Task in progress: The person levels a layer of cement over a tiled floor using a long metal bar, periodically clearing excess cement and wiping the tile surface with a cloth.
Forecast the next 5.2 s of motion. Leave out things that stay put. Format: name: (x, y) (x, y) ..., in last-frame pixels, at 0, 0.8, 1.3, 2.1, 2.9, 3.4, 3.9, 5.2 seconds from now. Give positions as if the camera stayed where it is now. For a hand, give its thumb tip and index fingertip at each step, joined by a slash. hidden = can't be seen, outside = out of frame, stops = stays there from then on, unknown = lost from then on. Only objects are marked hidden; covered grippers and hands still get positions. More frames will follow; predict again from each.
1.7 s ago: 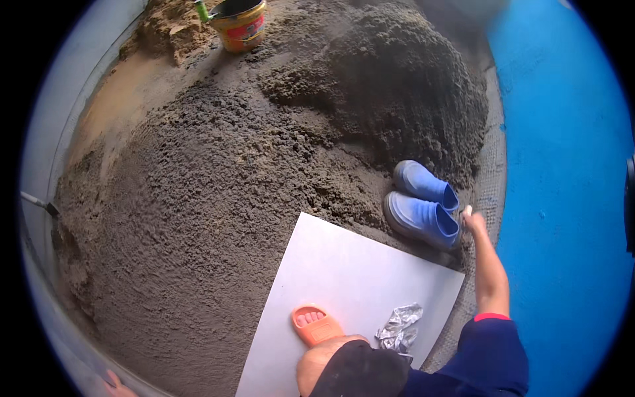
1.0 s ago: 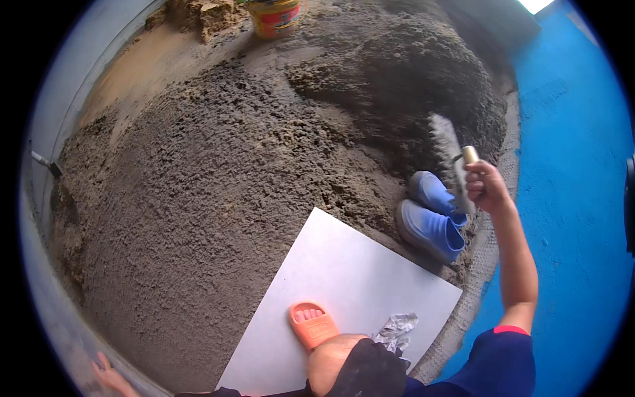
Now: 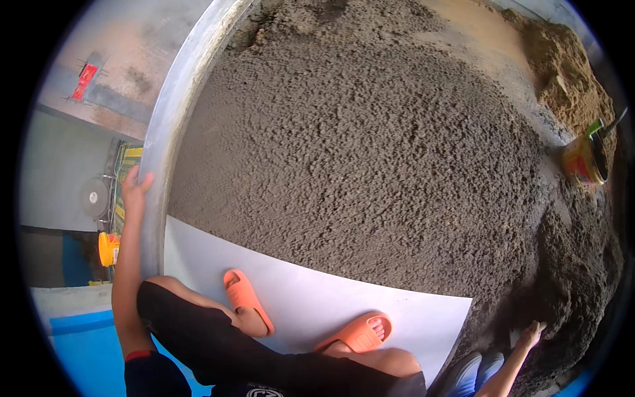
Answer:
long metal leveling bar: (171, 114) (148, 145) (186, 68) (165, 125) (142, 145) (124, 136) (340, 56) (294, 215)
notched trowel with pale handle: (529, 331) (388, 124) (518, 336) (539, 329) (420, 71) (557, 305) hidden (526, 316)
left hand: (151, 175)/(146, 164) (140, 199)/(132, 189) (146, 178)/(139, 174) (147, 167)/(142, 159) (136, 204)/(129, 196) (119, 147)/(115, 144) (321, 79)/(334, 69) (299, 257)/(293, 243)
right hand: (537, 320)/(539, 320) (416, 145)/(419, 159) (513, 338)/(512, 340) (529, 327)/(535, 322) (449, 92)/(462, 111) (542, 296)/(547, 299) (379, 277)/(408, 248) (296, 367)/(304, 362)

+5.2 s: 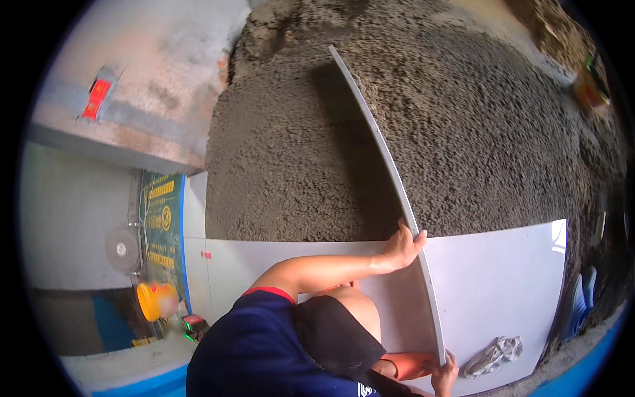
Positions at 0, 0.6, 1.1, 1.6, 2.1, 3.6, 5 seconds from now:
long metal leveling bar: (401, 194) (449, 176) (403, 162) (462, 185) (453, 200) (503, 203) (491, 170)
left hand: (426, 232)/(408, 223) (467, 218)/(447, 211) (424, 188)/(405, 172) (474, 242)/(455, 213) (470, 249)/(453, 233) (500, 265)/(493, 233) (501, 204)/(487, 174)
right hand: (436, 360)/(443, 351) (446, 356)/(454, 347) (440, 332)/(445, 317) (436, 367)/(449, 355) (440, 371)/(452, 356) (438, 370)/(451, 363) (480, 333)/(489, 314)

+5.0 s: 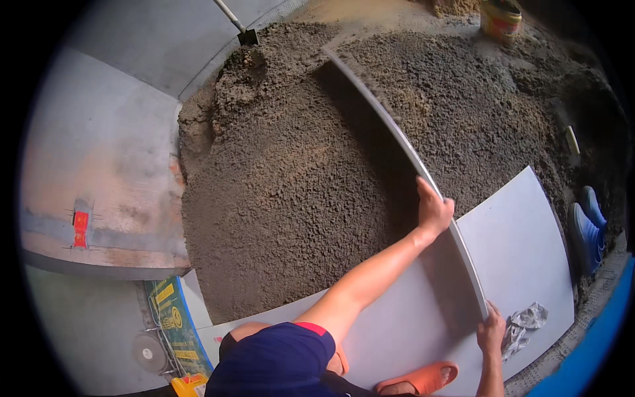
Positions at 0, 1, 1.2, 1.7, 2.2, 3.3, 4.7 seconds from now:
long metal leveling bar: (423, 171) (458, 179) (468, 193) (466, 207) (509, 201) (406, 224) (426, 174)
left hand: (447, 197)/(421, 176) (465, 220)/(452, 182) (465, 254)/(455, 212) (459, 259)/(454, 216) (490, 256)/(499, 211) (451, 273)/(443, 269) (448, 201)/(441, 194)
right hand: (485, 323)/(487, 302) (425, 343)/(438, 327) (402, 363)/(418, 348) (386, 365)/(412, 342) (403, 359)/(426, 336) (493, 355)/(492, 330) (486, 308)/(489, 283)

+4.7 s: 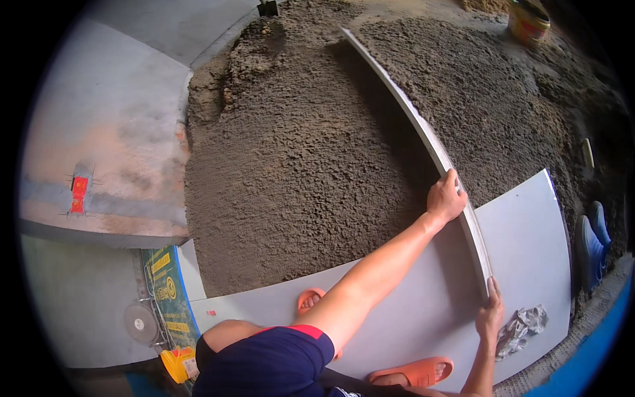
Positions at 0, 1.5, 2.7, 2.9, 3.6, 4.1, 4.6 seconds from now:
long metal leveling bar: (440, 159) (532, 207) (403, 151) (449, 143) (608, 281) (606, 257) (593, 203)
crumpled gray-white cloth: (521, 331) (521, 331) (521, 331) (521, 331) (524, 318) (531, 180) (430, 246)
left hand: (460, 189)/(454, 182) (516, 253)/(520, 244) (433, 225)/(427, 215) (489, 302)/(510, 256) (504, 349)/(525, 333) (534, 208)/(536, 179) (406, 271)/(428, 260)
right hand: (487, 305)/(493, 280) (431, 349)/(449, 333) (438, 314)/(469, 282) (467, 319)/(508, 286) (520, 359)/(552, 347) (512, 355)/(544, 337) (497, 339)/(530, 314)

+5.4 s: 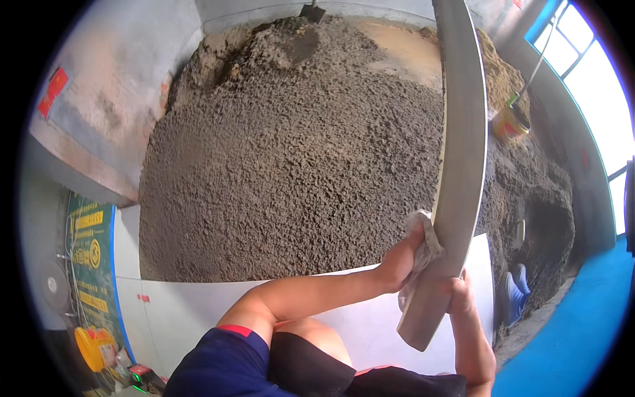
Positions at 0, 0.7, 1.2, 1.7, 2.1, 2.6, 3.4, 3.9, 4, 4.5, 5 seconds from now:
long metal leveling bar: (463, 144) (399, 152) (398, 138) (364, 125) (354, 156) (402, 133) (376, 153) (378, 119) (373, 117) (343, 160) (367, 135)
crumpled gray-white cloth: (421, 253) (328, 134) (354, 158) (366, 184) (284, 152) (254, 129) (252, 132) (329, 150) (335, 148) (238, 117) (318, 154)
left hand: (420, 222)/(442, 234) (313, 105)/(335, 102) (360, 148)/(389, 157) (373, 179)/(380, 191) (266, 130)/(287, 123) (264, 102)/(269, 102) (260, 127)/(259, 114) (324, 126)/(332, 122) (323, 119)/(338, 119) (209, 97)/(230, 99) (295, 123)/(321, 125)
right hand: (443, 285)/(430, 267) (431, 287)/(436, 276) (421, 214)/(433, 218) (428, 209)/(436, 220) (454, 263)/(466, 262) (482, 282)/(486, 286) (465, 298)/(475, 301) (458, 262)/(461, 267) (453, 257)/(456, 263) (468, 303)/(477, 294) (475, 237)/(465, 252)

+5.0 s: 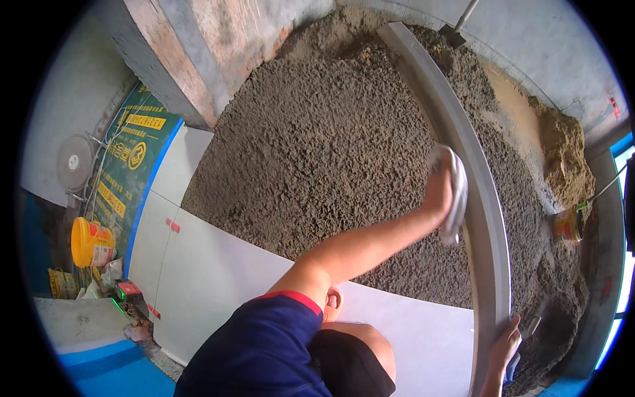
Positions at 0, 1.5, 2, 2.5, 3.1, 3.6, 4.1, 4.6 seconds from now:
long metal leveling bar: (478, 189) (446, 225) (508, 287) (506, 377) outside outside outside outside
crumpled gray-white cloth: (454, 194) (391, 154) (325, 128) (409, 305) (393, 308) (336, 356) (476, 269) (384, 347)
left hand: (444, 152)/(462, 167) (389, 131)/(380, 132) (313, 106)/(324, 106) (399, 311)/(421, 295) (384, 330)/(398, 331) (320, 371)/(324, 377) (480, 287)/(490, 288) (367, 354)/(375, 355)
right hand: (518, 317)/(502, 325) (496, 362)/(491, 366) (480, 387)/(475, 384) outside outside outside outside (445, 388)/(453, 386)

